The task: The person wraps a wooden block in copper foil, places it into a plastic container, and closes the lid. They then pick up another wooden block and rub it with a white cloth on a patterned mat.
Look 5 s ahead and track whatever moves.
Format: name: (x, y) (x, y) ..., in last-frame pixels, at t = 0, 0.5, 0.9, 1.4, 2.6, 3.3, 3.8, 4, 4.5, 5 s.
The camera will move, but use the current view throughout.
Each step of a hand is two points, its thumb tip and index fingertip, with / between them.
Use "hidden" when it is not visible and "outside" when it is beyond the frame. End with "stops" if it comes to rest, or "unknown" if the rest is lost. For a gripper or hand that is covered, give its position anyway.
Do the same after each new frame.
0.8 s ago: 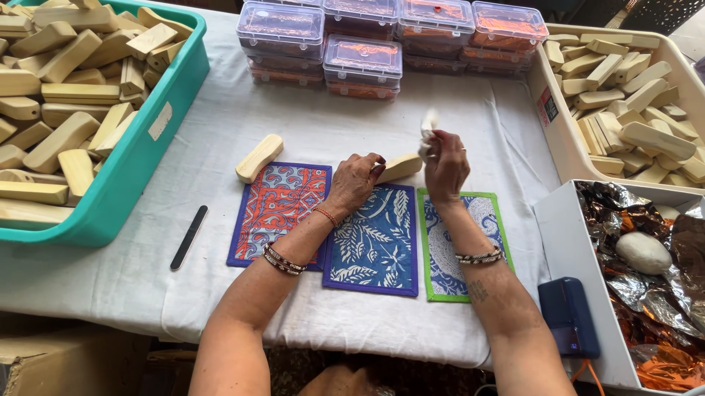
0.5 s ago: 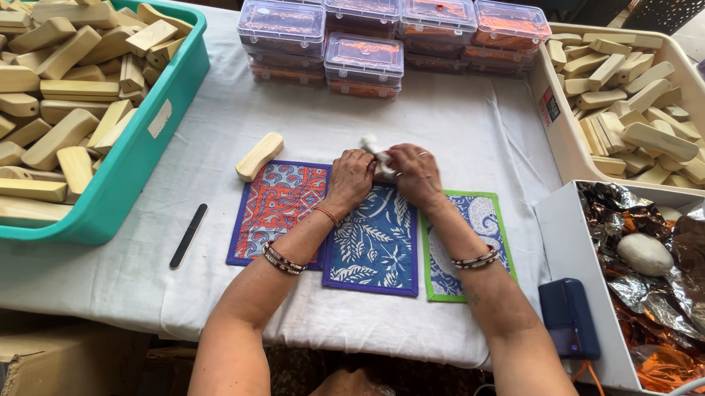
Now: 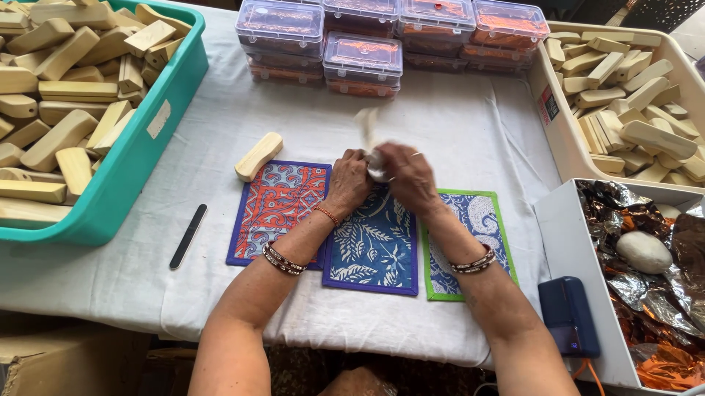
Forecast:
white cloth: (374, 161) (412, 140) (384, 147) (415, 124) (380, 180) (385, 171) (417, 155) (404, 155) (403, 161) (378, 173)
left hand: (378, 169)/(373, 165) (381, 169)/(378, 153) (377, 169)/(376, 158) (384, 171)/(374, 163) (378, 180)/(379, 168) (380, 180)/(382, 163) (386, 185)/(382, 163) (385, 185)/(381, 163) (384, 183)/(381, 163) (378, 175)/(378, 164)
right hand: (397, 155)/(391, 143) (427, 147)/(427, 139) (399, 162)/(402, 148) (418, 143)/(419, 133) (379, 163)/(392, 159) (388, 158)/(398, 148) (418, 147)/(425, 152) (409, 148)/(416, 148) (405, 152)/(410, 153) (388, 157)/(390, 151)

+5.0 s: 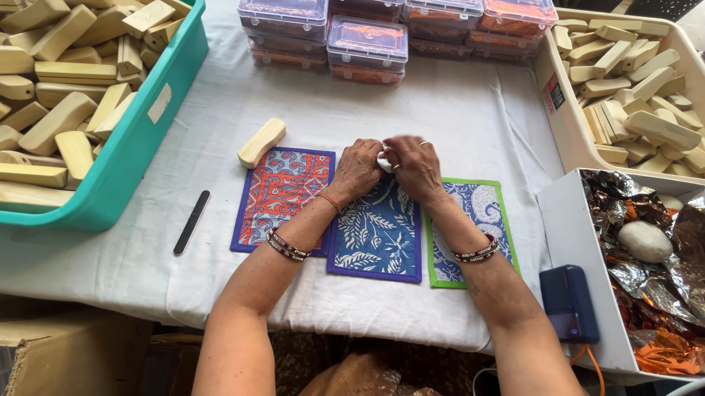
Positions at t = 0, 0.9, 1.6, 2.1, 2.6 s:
white cloth: (384, 161) (383, 159) (424, 139) stops
pale rounded wooden block: (262, 142) (262, 142) (262, 142) (270, 130) (380, 122)
left hand: (384, 163)/(383, 151) (386, 169)/(381, 152) (365, 144)/(360, 126) (274, 136)/(264, 117) (370, 120)/(365, 95)
right hand: (395, 144)/(397, 138) (392, 142)/(396, 143) (431, 129)/(437, 137) stops

